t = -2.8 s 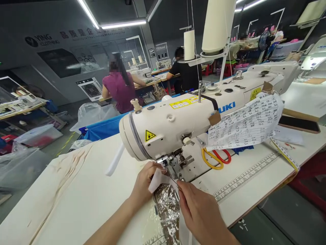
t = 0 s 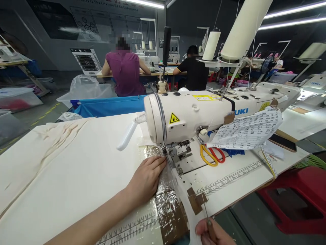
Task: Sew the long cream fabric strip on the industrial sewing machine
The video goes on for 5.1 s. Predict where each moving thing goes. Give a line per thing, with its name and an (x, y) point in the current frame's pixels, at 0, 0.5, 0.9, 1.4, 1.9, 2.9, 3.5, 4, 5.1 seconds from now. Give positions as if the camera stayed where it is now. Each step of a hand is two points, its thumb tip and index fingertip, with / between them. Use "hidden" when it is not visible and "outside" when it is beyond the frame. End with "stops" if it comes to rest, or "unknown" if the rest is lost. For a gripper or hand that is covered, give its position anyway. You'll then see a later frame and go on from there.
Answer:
long sheer cream fabric strip: (184, 199) (184, 206) (181, 208) (175, 206) (172, 199) (163, 204) (165, 190) (164, 189) (164, 187)
wooden-handled awl: hidden hidden hidden (190, 192) (184, 183) (167, 200) (173, 174) stops
left hand: (157, 170)/(169, 161) (159, 166)/(168, 160) (158, 166)/(168, 162) (159, 170)/(169, 165) (159, 170)/(168, 165) (161, 158)/(163, 161) (162, 156)/(161, 161) (162, 156)/(161, 161) (159, 156)/(160, 161)

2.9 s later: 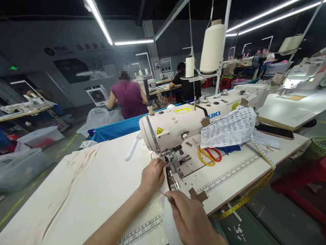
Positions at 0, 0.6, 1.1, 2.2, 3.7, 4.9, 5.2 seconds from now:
long sheer cream fabric strip: (168, 204) (170, 193) (169, 192) (169, 190) (174, 203) (179, 202) (179, 202)
wooden-handled awl: (169, 198) (175, 178) (175, 178) (175, 177) (188, 206) (189, 200) (187, 198)
left hand: (164, 166)/(166, 168) (164, 163)/(164, 168) (164, 163)/(164, 168) (161, 164)/(163, 168) (162, 172)/(170, 170) (168, 183)/(172, 170) (170, 188)/(175, 173)
right hand: (177, 202)/(165, 194) (180, 183)/(175, 176) (179, 181)/(174, 174) (179, 180)/(174, 174) (192, 209)/(184, 204) (196, 206)/(186, 198) (195, 205)/(184, 197)

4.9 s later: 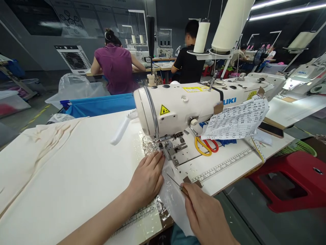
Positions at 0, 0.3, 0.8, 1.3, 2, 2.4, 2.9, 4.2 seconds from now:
long sheer cream fabric strip: (172, 191) (172, 191) (169, 185) (163, 179) (170, 175) (169, 172) (168, 168) (151, 148)
wooden-handled awl: (182, 189) (181, 188) (176, 180) (172, 179) (189, 181) (190, 182) (191, 182) (165, 174)
left hand: (161, 171)/(166, 157) (163, 176)/(169, 161) (161, 170)/(167, 158) (156, 162)/(162, 154) (166, 173)/(168, 160) (166, 175)/(168, 161) (166, 177)/(169, 161) (160, 165)/(164, 155)
right hand: (190, 196)/(179, 187) (189, 194)/(178, 186) (183, 187)/(173, 180) (178, 185)/(168, 178) (189, 185)/(182, 179) (189, 185)/(182, 180) (189, 185)/(185, 177) (168, 176)/(162, 172)

